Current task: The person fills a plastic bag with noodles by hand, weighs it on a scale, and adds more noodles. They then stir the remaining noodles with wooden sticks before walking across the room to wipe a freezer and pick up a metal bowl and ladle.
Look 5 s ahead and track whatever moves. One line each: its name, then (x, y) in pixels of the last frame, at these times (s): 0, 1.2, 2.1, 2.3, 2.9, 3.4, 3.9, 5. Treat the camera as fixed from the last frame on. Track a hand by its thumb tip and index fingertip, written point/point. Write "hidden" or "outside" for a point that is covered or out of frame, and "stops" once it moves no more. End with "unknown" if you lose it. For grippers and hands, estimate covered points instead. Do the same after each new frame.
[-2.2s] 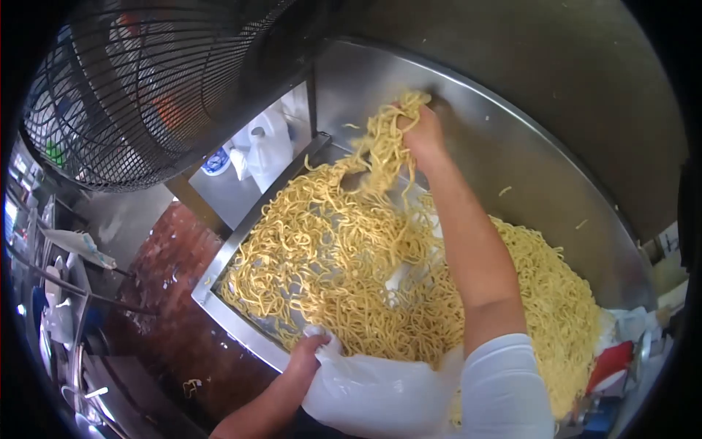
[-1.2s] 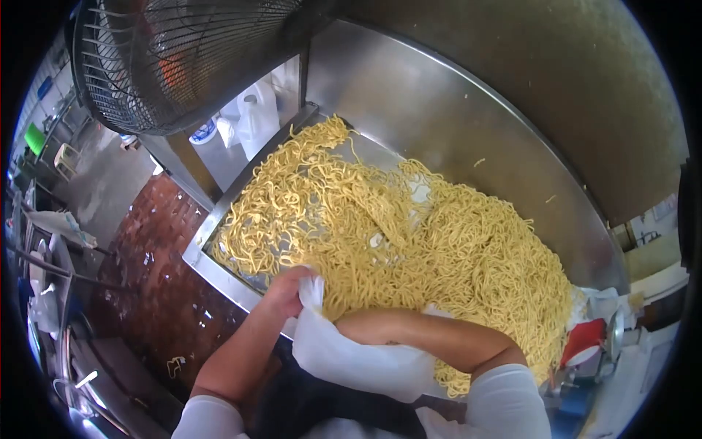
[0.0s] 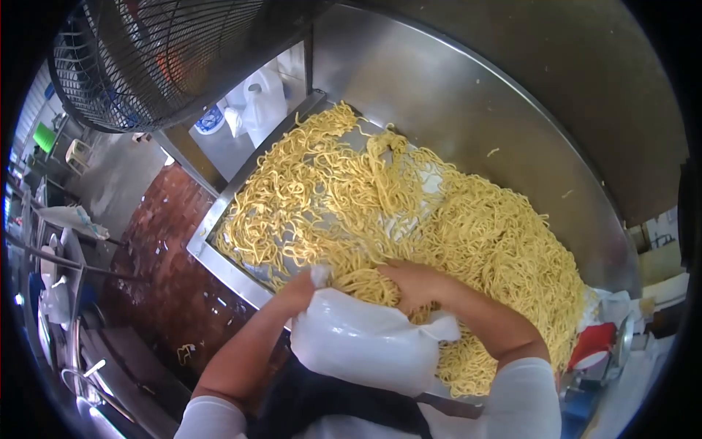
white plastic bag: (364, 342) (364, 324) (355, 303) (356, 307) (376, 345) (368, 331) (344, 326) (323, 350)
bunch of yellow noodles: (367, 285) (374, 297) hidden hidden (390, 344) (321, 283) (359, 299) (337, 341)
left hand: (338, 292)/(333, 278) (396, 235)/(389, 220) (398, 282)/(396, 257) (398, 285)/(399, 262) (369, 287)/(372, 242) (327, 270)/(332, 248) (277, 248)/(303, 261) (158, 272)/(209, 251)
right hand: (385, 307)/(371, 281) (395, 282)/(387, 264) (417, 280)/(414, 265) (402, 291)/(405, 280) (391, 285)/(403, 255) (319, 315)/(309, 300) (361, 289)/(373, 268) (382, 347)/(387, 319)

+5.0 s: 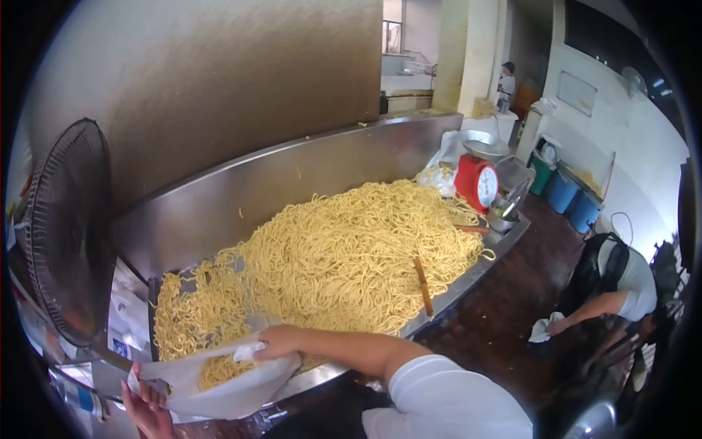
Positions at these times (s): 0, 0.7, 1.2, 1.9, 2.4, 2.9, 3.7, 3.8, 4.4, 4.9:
white plastic bag: (225, 382) (208, 380) (211, 373) (210, 364) (210, 368) (208, 365) (212, 363) (216, 362) (244, 366) (273, 356)
bunch of yellow noodles: (225, 371) (210, 373) (214, 372) (209, 367) (209, 369) (208, 370) (211, 368) (215, 368) (238, 373) (268, 371)
left hand: (120, 378)/(134, 361) (119, 397)/(135, 372) (190, 345)/(183, 326) (200, 392)/(193, 381) (199, 399)/(191, 388) (196, 392)/(191, 381) (201, 391)/(197, 380) (201, 390)/(198, 379) (210, 371)/(210, 358) (241, 346)/(242, 345)
right hand: (257, 357)/(259, 346) (283, 353)/(274, 344) (148, 333)/(146, 340) (183, 333)/(170, 330) (184, 329)/(181, 326) (154, 262)/(153, 259) (196, 307)/(191, 305) (188, 294)/(180, 288) (227, 262)/(220, 252) (258, 263)/(250, 255)

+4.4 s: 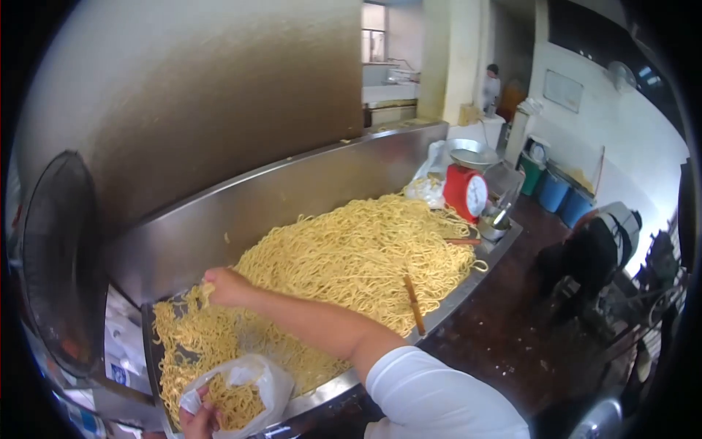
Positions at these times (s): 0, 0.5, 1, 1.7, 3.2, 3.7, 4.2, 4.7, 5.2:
white plastic bag: (238, 395) (274, 383) (265, 382) (253, 382) (195, 402) (234, 401) (297, 371) (401, 229) (476, 133)
bunch of yellow noodles: (234, 402) (262, 400) (256, 397) (243, 395) (215, 404) hidden hidden hidden hidden
left hand: (206, 402)/(205, 389) (234, 377)/(234, 376) (222, 383)/(224, 380) (201, 369)/(198, 361) (119, 424)/(145, 386) (275, 404)/(267, 382) (188, 340)/(206, 342) (458, 76)/(463, 92) (514, 51)/(513, 65)
right hand: (214, 294)/(206, 284) (244, 294)/(236, 286) (229, 303)/(222, 296) (205, 296)/(213, 296) (207, 395)/(208, 382) (225, 401)/(230, 392) (428, 322)/(423, 318) (440, 259)/(415, 252) (502, 143)/(496, 142)

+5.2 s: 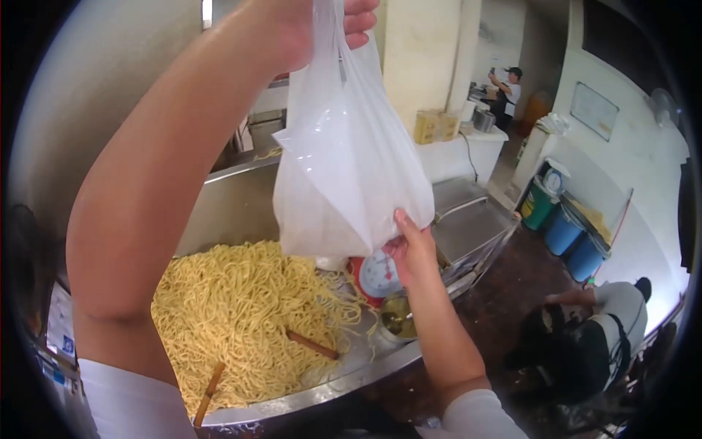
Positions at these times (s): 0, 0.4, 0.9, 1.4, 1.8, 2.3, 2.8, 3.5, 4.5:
white plastic bag: (349, 181) (389, 172) (396, 178) (388, 176) stops
white plastic bag: (331, 263) (331, 263) (331, 263) (331, 263) (330, 248) (329, 245) (312, 226) (315, 233) (298, 210)
left hand: outside (426, 36)/(428, 67) (402, 81)/(392, 104) (296, 170)/(293, 173) (330, 224)/(319, 216) (319, 228)/(313, 230) (323, 261)/(325, 262) (344, 200)/(337, 194) (290, 133)/(293, 136)
right hand: (397, 212)/(404, 199) (431, 197)/(447, 187) (439, 255)/(436, 245) (434, 283)/(428, 275) (443, 298)/(440, 294) (432, 310)/(431, 307) (324, 291)/(330, 264) (356, 319)/(356, 320) (362, 331)/(358, 331)

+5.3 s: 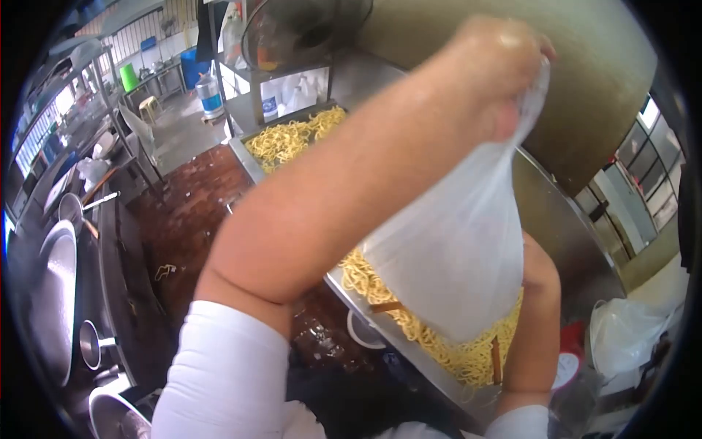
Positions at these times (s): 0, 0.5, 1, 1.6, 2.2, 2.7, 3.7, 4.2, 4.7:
white plastic bag: (455, 247) (222, 122) (184, 116) (226, 74) (264, 66) (276, 119) (271, 109) (269, 100) (268, 98)
bunch of yellow noodles: hidden hidden (317, 133) (317, 133) (317, 133) (325, 126) (265, 142) (265, 101) (264, 99)
left hand: (551, 60)/(558, 62) outside (163, 25)/(175, 23) (194, 47)/(206, 21) (254, 31)/(273, 30) (234, 109)/(237, 118) (259, 83)/(266, 84) (244, 87)/(251, 91) (246, 87)/(255, 91)
right hand: (491, 227)/(471, 219) (337, 187)/(339, 181) (289, 174)/(286, 172) (302, 171)/(309, 160) (307, 167)/(325, 145) (331, 144)/(335, 140) (252, 154)/(253, 148) (308, 144)/(310, 127) (365, 69)/(363, 86)

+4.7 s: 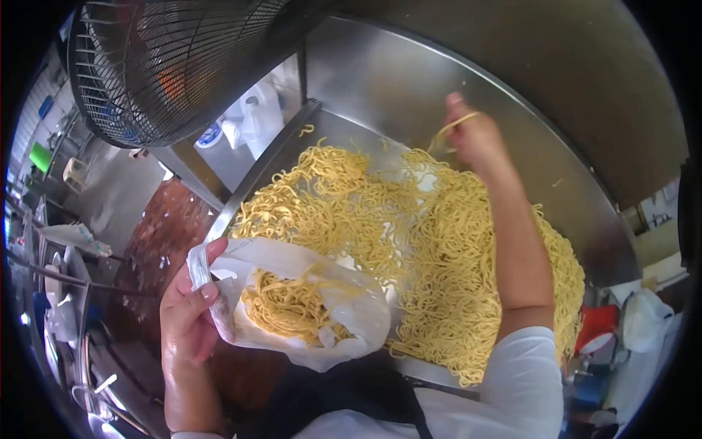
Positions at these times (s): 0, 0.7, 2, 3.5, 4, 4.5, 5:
white plastic bag: (302, 304) (304, 327) (310, 315) (295, 298) (311, 322) (292, 306) (310, 302)
bunch of yellow noodles: (291, 307) (288, 337) (300, 319) (284, 292) (297, 274) (283, 310) (305, 311)
left hand: (211, 286)/(219, 241) (234, 299)/(238, 247) (228, 306)/(229, 256) (218, 283)/(229, 247) (244, 245)/(257, 205) (179, 283)/(207, 248) (225, 270)/(253, 235)
right hand: (454, 96)/(451, 132) (483, 261)/(473, 259) (350, 203)/(350, 190) (326, 220)/(325, 207) (282, 292)/(277, 268) (307, 281)/(299, 247) (313, 262)/(316, 243)

